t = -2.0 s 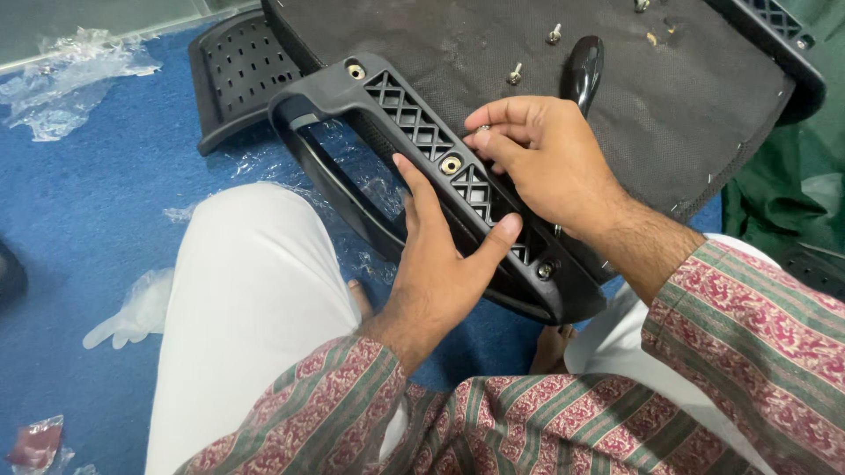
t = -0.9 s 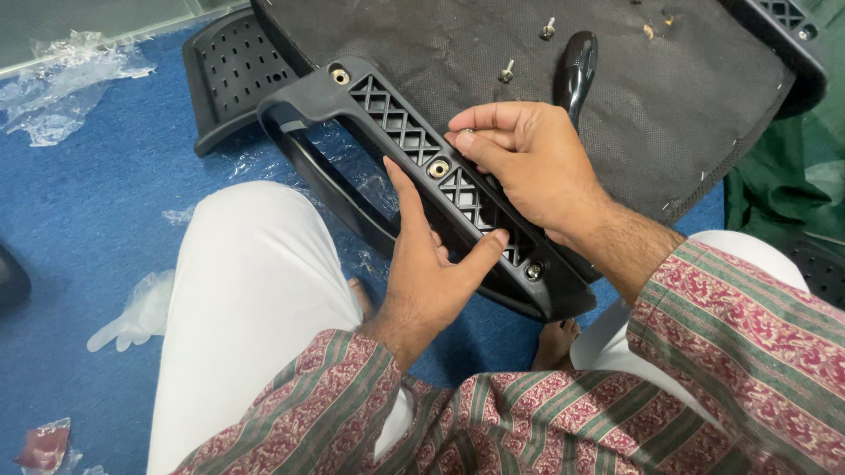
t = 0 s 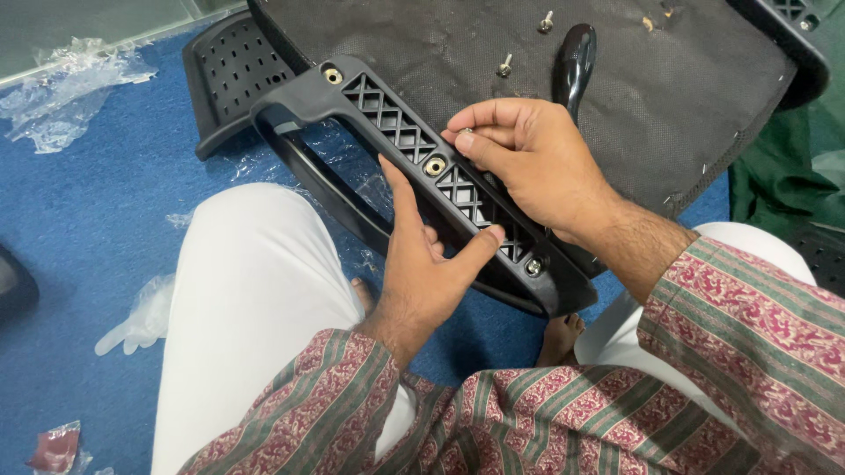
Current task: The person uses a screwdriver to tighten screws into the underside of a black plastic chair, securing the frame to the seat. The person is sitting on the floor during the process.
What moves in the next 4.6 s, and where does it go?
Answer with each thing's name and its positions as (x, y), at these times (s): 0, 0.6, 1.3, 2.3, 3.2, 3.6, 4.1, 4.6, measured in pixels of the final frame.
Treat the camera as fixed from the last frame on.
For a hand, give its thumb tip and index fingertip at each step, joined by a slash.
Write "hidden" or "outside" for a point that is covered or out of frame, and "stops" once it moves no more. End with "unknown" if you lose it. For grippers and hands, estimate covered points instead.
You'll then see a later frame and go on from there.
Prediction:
black-handled screwdriver: (570, 77) (570, 77) (570, 77) (570, 77) (570, 77) (563, 90) (569, 113) (535, 78)
small metal screw: (469, 131) (474, 135) (474, 136) (434, 157) (436, 165) stops
left hand: (494, 236)/(384, 157) (489, 225)/(372, 154) (503, 242)/(374, 150) (506, 238)/(375, 150) (504, 227)/(373, 156) (494, 208)/(373, 172) (487, 194)/(367, 177) (457, 191)/(435, 179)
right hand: (460, 139)/(446, 135) (466, 141)/(455, 136) (465, 148)/(456, 136) (440, 164)/(438, 149) (541, 120)/(612, 77) (551, 102)/(545, 87) (550, 124)/(550, 105) (507, 105)/(505, 42)

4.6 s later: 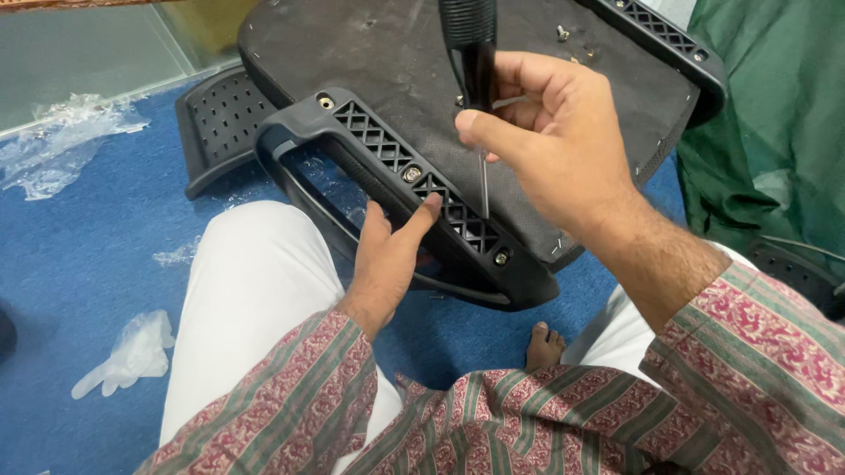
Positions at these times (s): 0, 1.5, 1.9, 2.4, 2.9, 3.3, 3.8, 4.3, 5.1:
black-handled screwdriver: (479, 92) (465, 86) (452, 70) (440, 61) (458, 67) (485, 78) (497, 64) (490, 43) (448, 69)
small metal screw: (412, 174) (421, 175) (421, 176) (422, 173) (422, 176) (414, 175) (428, 157) (432, 157) (416, 179)
left hand: (433, 200)/(414, 193) (441, 211)/(414, 196) (440, 211)/(413, 194) (438, 213)/(414, 192) (436, 214)/(421, 205) (431, 208)/(423, 208) (430, 196)/(423, 201) (437, 204)/(430, 207) (459, 214)/(354, 201)
right hand: (467, 121)/(463, 70) (448, 125)/(455, 83) (429, 106)/(468, 27) (438, 61)/outside (445, 50)/outside (492, 79)/outside (477, 96)/outside (476, 91)/outside (442, 69)/outside

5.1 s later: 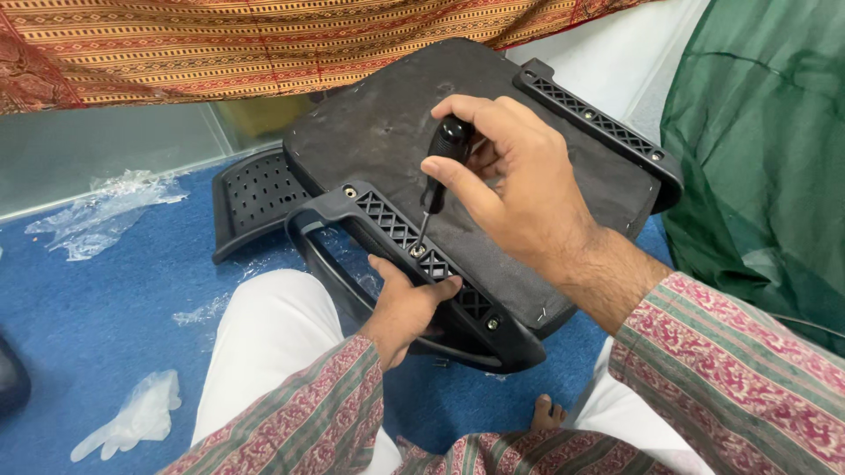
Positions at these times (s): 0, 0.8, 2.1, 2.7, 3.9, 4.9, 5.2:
black-handled screwdriver: (438, 178) (439, 179) (455, 180) (457, 180) (437, 181) (434, 179) (450, 176)
left hand: (457, 277)/(366, 265) (457, 274)/(364, 259) (456, 272)/(378, 258) (457, 272)/(399, 254) (454, 274)/(445, 274) stops
right hand: (438, 168)/(439, 118) (425, 156)/(437, 118) (453, 167)/(441, 107) (439, 159)/(472, 119) (433, 174)/(423, 131) (430, 163)/(417, 126) (424, 153)/(455, 128)

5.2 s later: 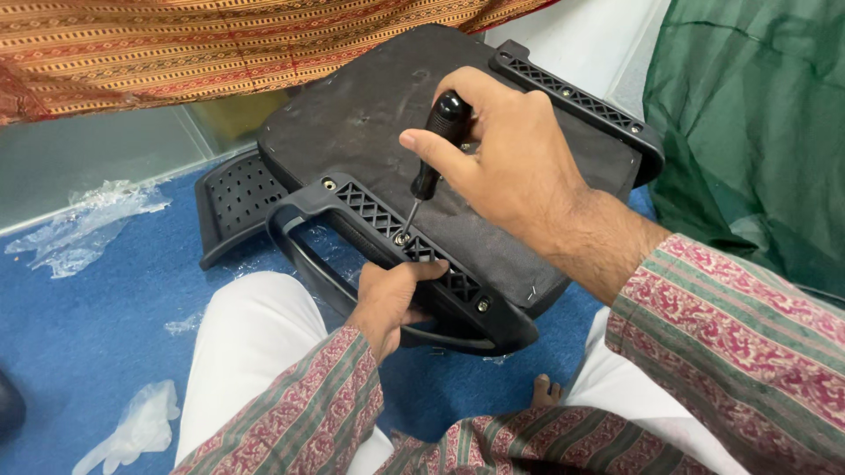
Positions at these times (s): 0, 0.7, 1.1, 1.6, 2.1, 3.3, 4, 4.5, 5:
black-handled screwdriver: (432, 161) (436, 168) (434, 166) (454, 163) (439, 171) (444, 167) (421, 172) (429, 169) (444, 174)
left hand: (442, 265)/(437, 265) (442, 262)/(418, 256) (443, 263)/(430, 257) (440, 258)/(408, 263) (454, 255)/(410, 262) (455, 256)/(424, 265) (453, 255)/(429, 262) (453, 256)/(443, 259) (451, 257)/(440, 259)
right hand: (403, 139)/(433, 112) (436, 158)/(425, 116) (445, 157)/(432, 125) (456, 150)/(473, 123) (455, 174)/(440, 144) (471, 162)/(455, 114) (435, 169)/(414, 145) (420, 146)/(444, 130) (451, 157)/(462, 126)

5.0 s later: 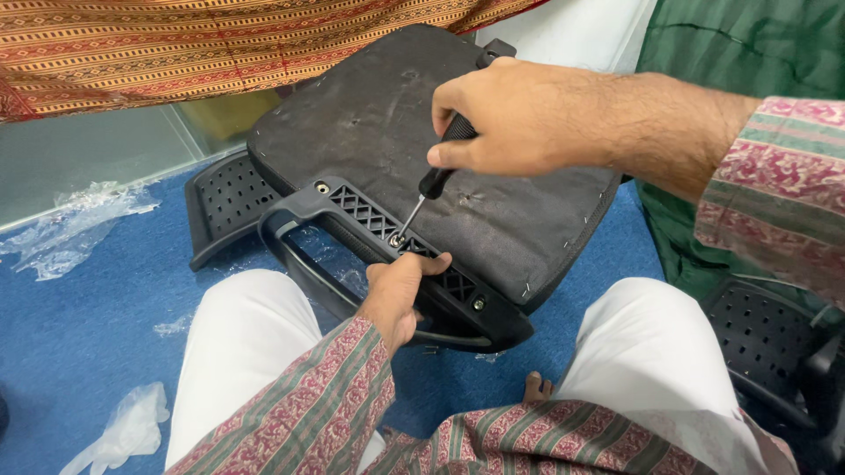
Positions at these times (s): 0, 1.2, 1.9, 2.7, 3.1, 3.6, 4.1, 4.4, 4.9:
black-handled screwdriver: (438, 174) (416, 180) (426, 171) (432, 179) (441, 172) (416, 182) (399, 188) (414, 180) (470, 182)
small metal screw: (396, 240) (396, 237) (397, 236) (390, 241) (394, 242) (396, 239) (396, 240) (397, 240) (439, 255)
left hand: (445, 257)/(435, 260) (443, 255)/(433, 262) (443, 249)/(437, 258) (438, 245)/(379, 276) (438, 243)/(390, 273) (439, 248)/(431, 264) (442, 248)/(425, 261) (442, 246)/(429, 259) (355, 205)/(375, 232)
right hand: (445, 157)/(456, 127) (412, 172)/(421, 154) (443, 179)/(416, 148) (422, 159)/(451, 131) (457, 170)/(442, 130) (431, 190)/(396, 160) (390, 183)/(392, 155) (407, 170)/(413, 144) (502, 176)/(495, 168)

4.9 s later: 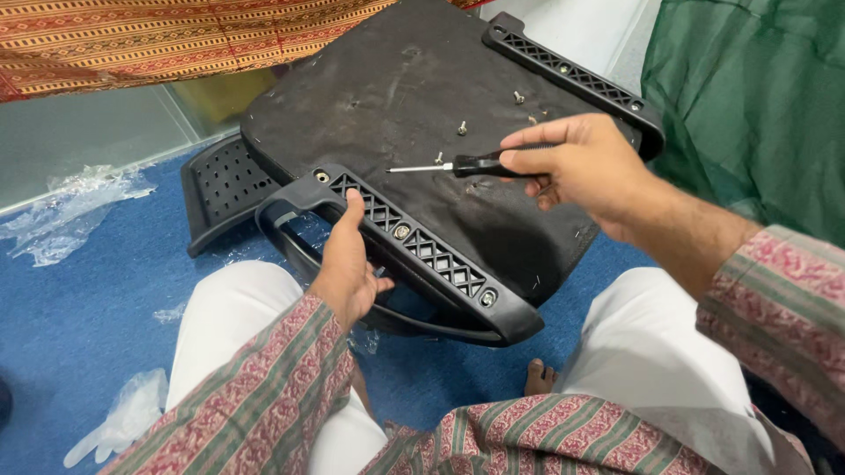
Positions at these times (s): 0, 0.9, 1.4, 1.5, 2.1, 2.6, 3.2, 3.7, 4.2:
black-handled screwdriver: (475, 165) (450, 200) (449, 213) stops
black plastic lattice armrest: (393, 244) (448, 257) (444, 266) stops
black chair seat: (436, 135) (450, 140) (453, 136) stops
small metal screw: (438, 160) (438, 160) (451, 157) (452, 156) (452, 166) (450, 176) (449, 186) (453, 200) (456, 213)
small metal screw: (462, 128) (462, 128) (462, 128) (462, 128) (462, 128) (472, 127) (450, 171) (447, 183) (447, 161)
left hand: (357, 191)/(379, 218) (395, 219)/(426, 237) (396, 228)/(425, 243) (395, 228)/(423, 244) (395, 230)/(414, 250) (393, 230)/(412, 252) (396, 230)/(418, 247) (400, 228)/(418, 245) (396, 221)/(408, 241)
right hand: (508, 159)/(501, 151) (480, 227)/(481, 201) (471, 190)/(470, 172) (472, 190)/(469, 173) (464, 185)/(458, 173) (461, 175)/(463, 152) (461, 199)/(452, 180) (462, 199)/(456, 181) (453, 180)/(453, 165)

